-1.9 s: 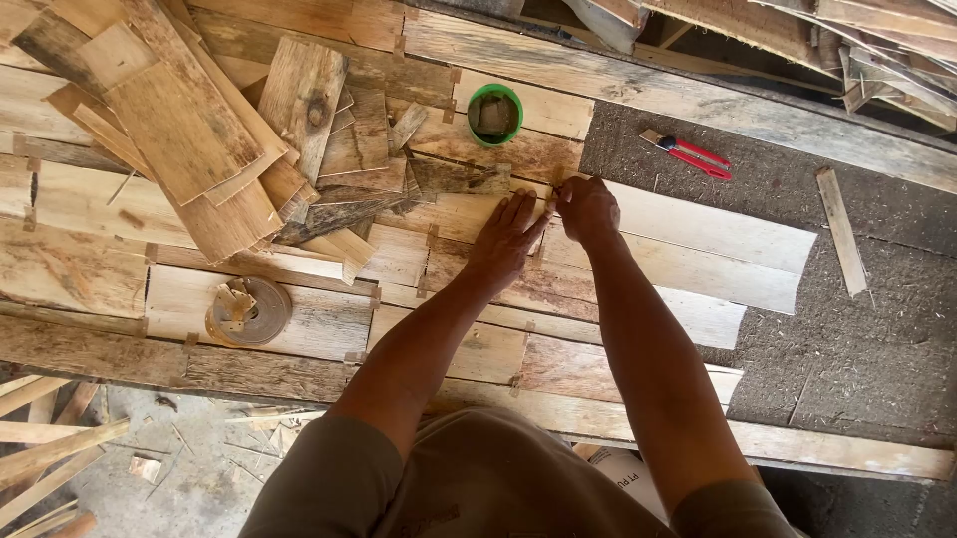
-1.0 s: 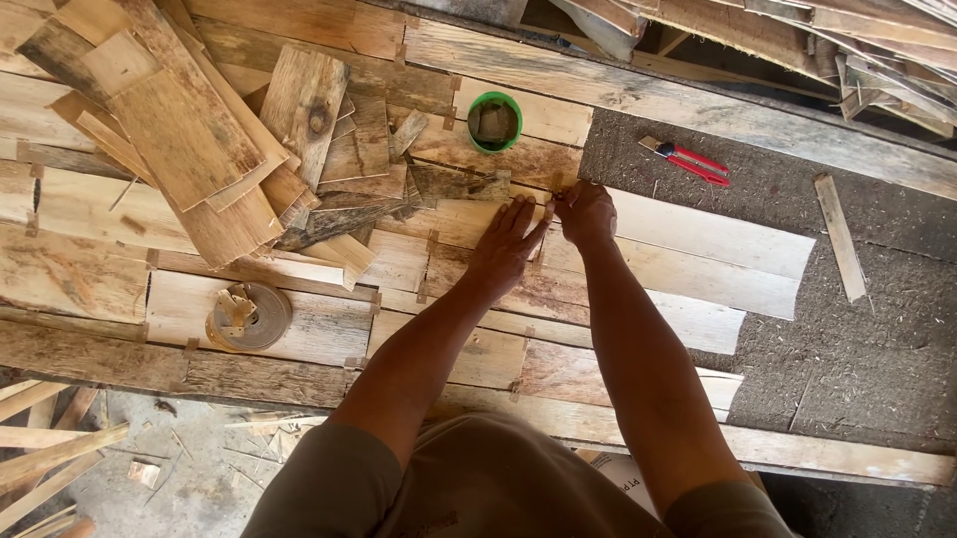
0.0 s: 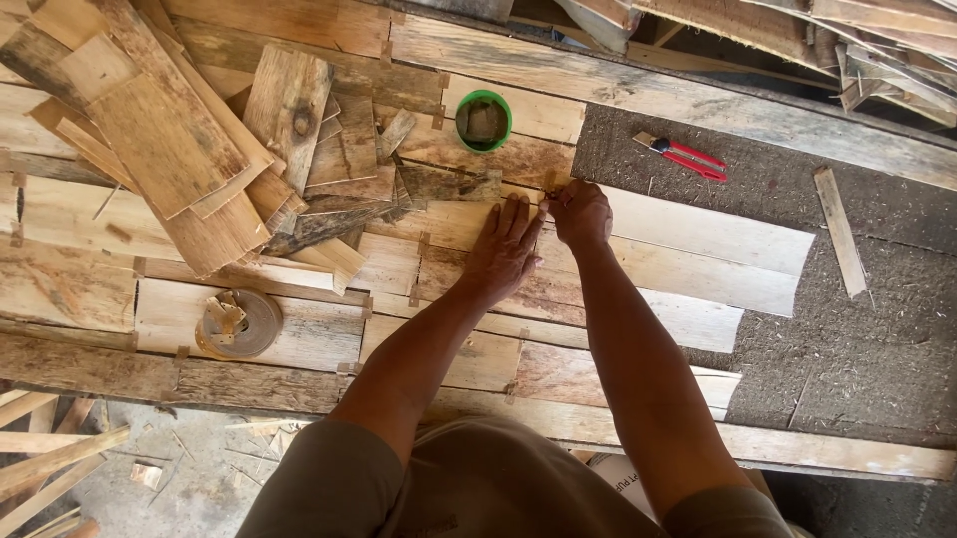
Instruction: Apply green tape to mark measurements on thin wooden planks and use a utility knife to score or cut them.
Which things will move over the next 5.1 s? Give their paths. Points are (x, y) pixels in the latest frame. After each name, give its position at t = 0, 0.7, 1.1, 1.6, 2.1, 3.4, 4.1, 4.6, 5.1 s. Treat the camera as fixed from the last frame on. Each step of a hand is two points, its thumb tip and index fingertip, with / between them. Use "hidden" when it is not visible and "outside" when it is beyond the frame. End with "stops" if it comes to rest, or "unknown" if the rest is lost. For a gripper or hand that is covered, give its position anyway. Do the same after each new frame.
right hand: (541, 205)/(562, 204) (542, 197)/(563, 202) (536, 207)/(562, 205) (538, 208)/(563, 207) (540, 215)/(567, 203) (614, 215)/(637, 195) (584, 195)/(644, 186) (576, 196)/(644, 184) (575, 194)/(645, 183)

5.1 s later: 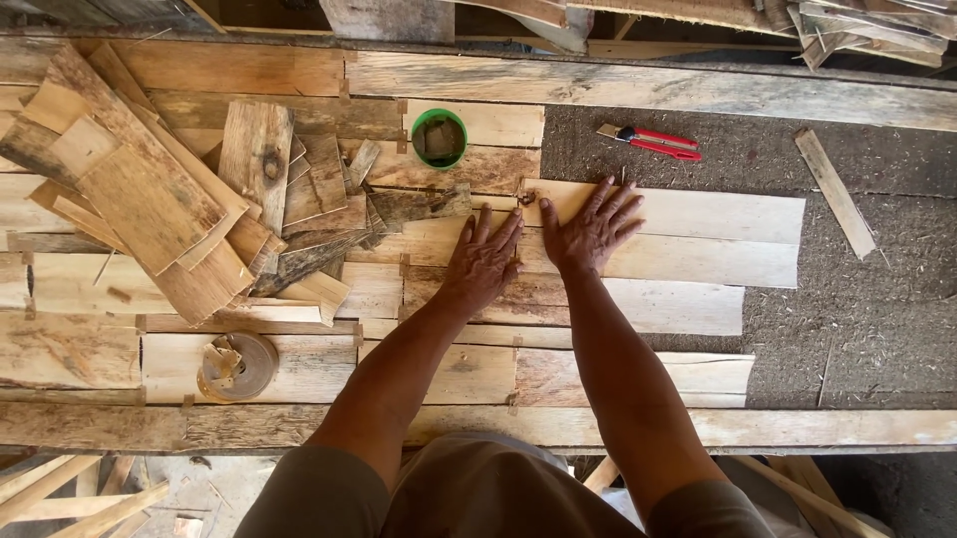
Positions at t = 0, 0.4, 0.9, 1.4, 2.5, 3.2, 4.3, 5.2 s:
left hand: (523, 266)/(523, 221) (522, 266)/(524, 223) (522, 268)/(507, 210) (529, 280)/(520, 222) (549, 265)/(528, 190) (557, 256)/(532, 186) (555, 257)/(526, 177) (553, 292)/(529, 215)

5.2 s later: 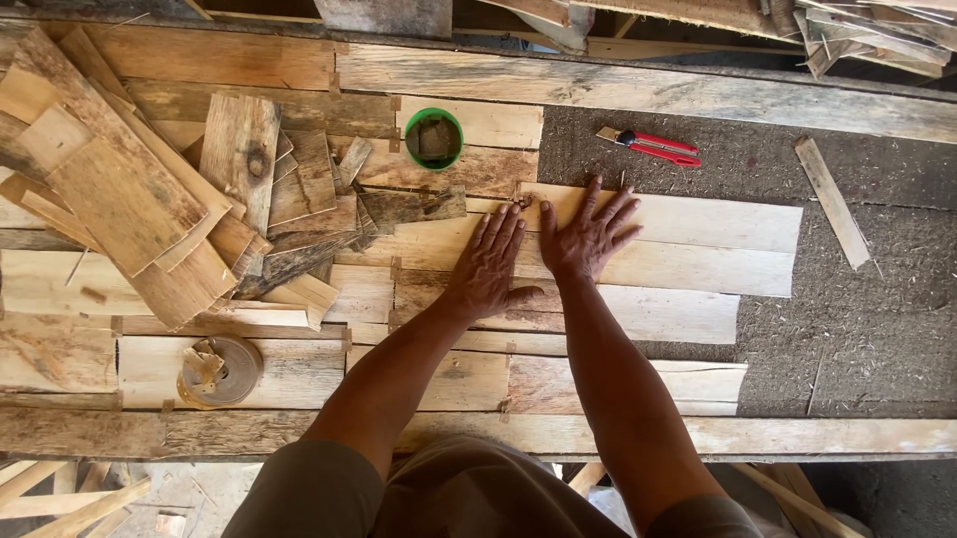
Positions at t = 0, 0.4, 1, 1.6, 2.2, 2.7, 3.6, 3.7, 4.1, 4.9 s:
left hand: (543, 297)/(520, 219) (537, 321)/(517, 240) (536, 364)/(513, 283) (431, 458)/(384, 405) (429, 523)/(426, 516) (453, 491)/(452, 490) (574, 403)/(564, 363) (573, 402)/(564, 364) (572, 400)/(564, 362) (605, 385)/(579, 352)
right hand: (544, 201)/(601, 178) (544, 203)/(601, 180) (548, 206)/(608, 180) (567, 201)/(616, 179) (763, 266)/(809, 265) (789, 327)/(837, 315) (687, 405)/(726, 381) (686, 406)/(723, 381) (683, 400)/(719, 375) (674, 403)/(708, 374)

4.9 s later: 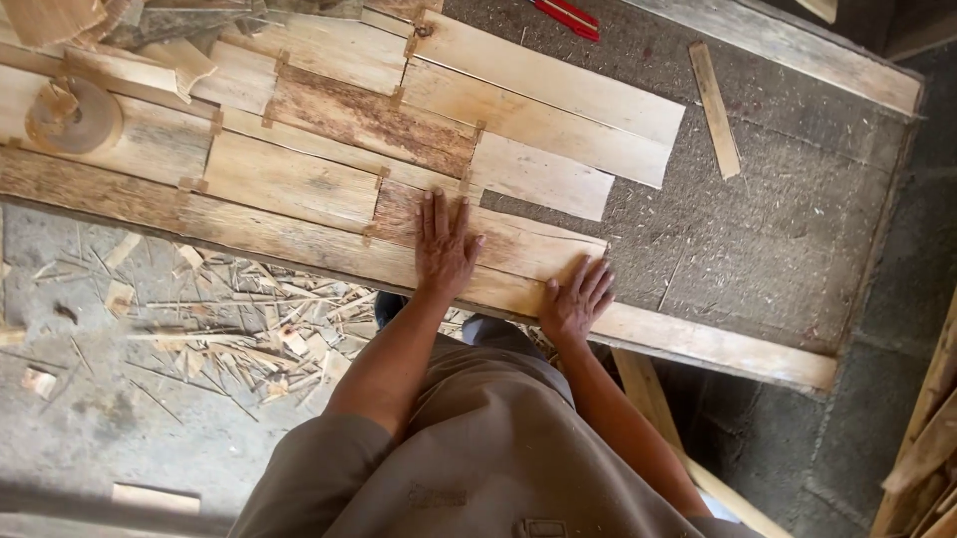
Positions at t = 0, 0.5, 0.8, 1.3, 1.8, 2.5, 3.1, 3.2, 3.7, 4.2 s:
red utility knife: (564, 13) (564, 13) (564, 13) (562, 27) (579, 80) (530, 231) (543, 238) (546, 236) (554, 239) (561, 243)
left hand: (482, 232)/(462, 193) (496, 241)/(474, 202) (498, 243)/(472, 204) (496, 244)/(471, 207) (494, 241)/(474, 202) (501, 249)/(491, 212) stops
right hand: (552, 274)/(591, 254) (595, 168)/(608, 138) (583, 72)/(589, 20) (581, 58)/(585, 39) (595, 107)/(594, 84) (564, 244)/(541, 223) (578, 250)/(555, 233) (583, 251)/(555, 231) (591, 255)/(564, 233) (604, 262)/(571, 238)

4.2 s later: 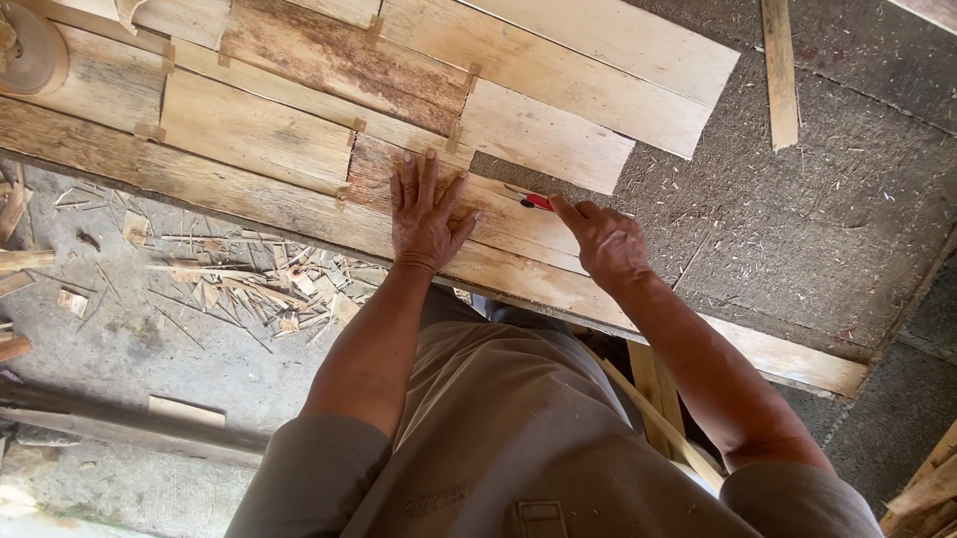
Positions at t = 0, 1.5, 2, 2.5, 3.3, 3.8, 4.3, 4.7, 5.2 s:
red utility knife: (544, 205) (572, 216) (512, 202) (525, 202) (549, 207) (566, 214) (581, 214) (598, 217) (609, 223)
right hand: (593, 229)/(557, 198) (619, 244)/(587, 209) (550, 227)/(527, 194) (567, 232)/(537, 197) (596, 231)/(561, 202) (609, 243)/(579, 210) (633, 240)/(594, 211) (643, 238)/(607, 215) (656, 237)/(618, 215)

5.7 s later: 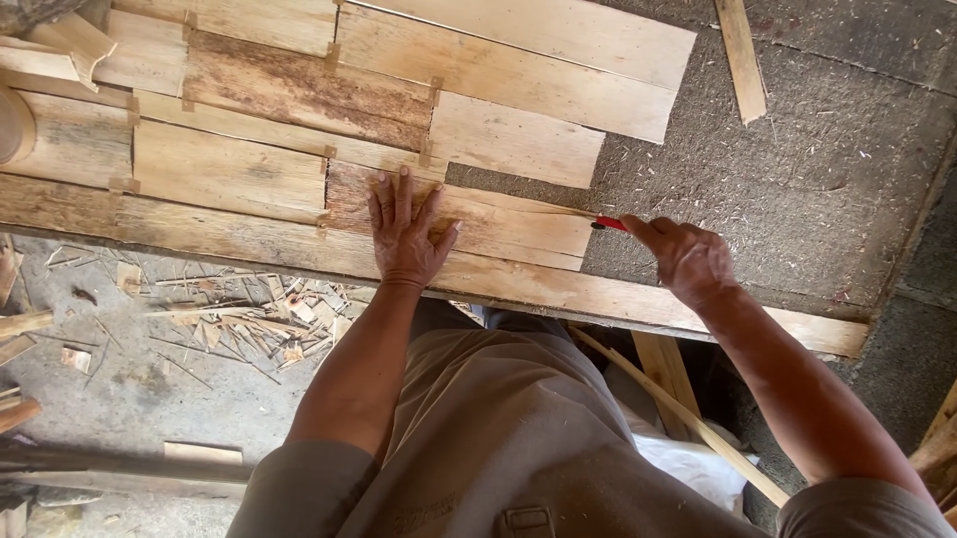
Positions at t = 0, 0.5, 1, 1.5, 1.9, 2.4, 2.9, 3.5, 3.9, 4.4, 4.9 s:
red utility knife: (616, 224) (681, 229) (493, 206) (492, 205) (495, 205) (518, 211) (553, 215) (637, 230) (716, 235) (725, 236) (725, 236)
thin wood sliver: hidden hidden hidden hidden hidden hidden hidden hidden (529, 191) (524, 190) (679, 110)
right hand: (663, 232)/(626, 215) (714, 234)/(682, 218) (535, 224)/(507, 201) (536, 224)/(505, 200) (536, 224)/(509, 201) (566, 233)/(529, 202) (595, 233)/(563, 209) (678, 238)/(646, 225) (735, 253)/(733, 246) (582, 194)/(584, 190) (688, 164)/(680, 165)

